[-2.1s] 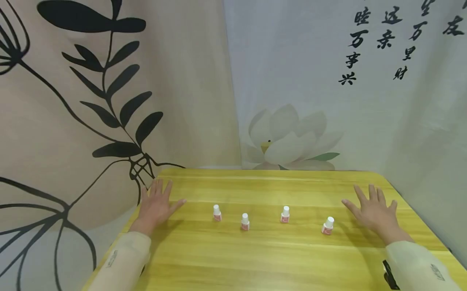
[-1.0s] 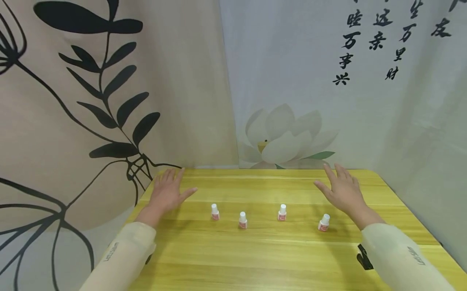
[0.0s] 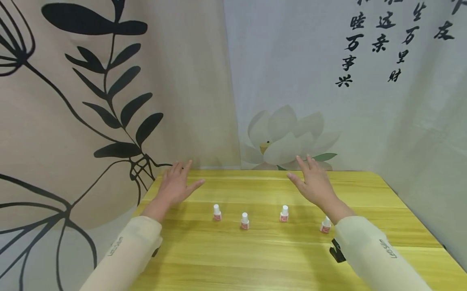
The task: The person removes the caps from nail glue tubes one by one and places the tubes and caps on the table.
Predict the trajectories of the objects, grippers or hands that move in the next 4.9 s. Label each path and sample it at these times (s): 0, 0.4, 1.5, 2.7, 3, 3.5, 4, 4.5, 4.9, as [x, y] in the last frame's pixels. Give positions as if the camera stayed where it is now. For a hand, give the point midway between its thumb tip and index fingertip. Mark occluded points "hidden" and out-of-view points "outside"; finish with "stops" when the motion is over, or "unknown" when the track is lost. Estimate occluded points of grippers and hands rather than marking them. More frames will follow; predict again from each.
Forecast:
left hand: [193, 170] [196, 169] [200, 174] [204, 193] [205, 197] [206, 202] [207, 205] [209, 205] [211, 206]
right hand: [289, 166] [265, 169] [216, 201] [216, 214] stops

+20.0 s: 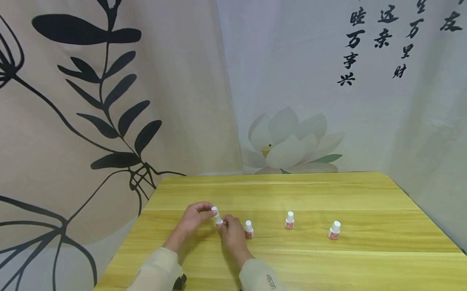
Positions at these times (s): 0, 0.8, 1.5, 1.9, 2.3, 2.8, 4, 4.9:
left hand: [212, 211] [208, 208] [205, 208] stops

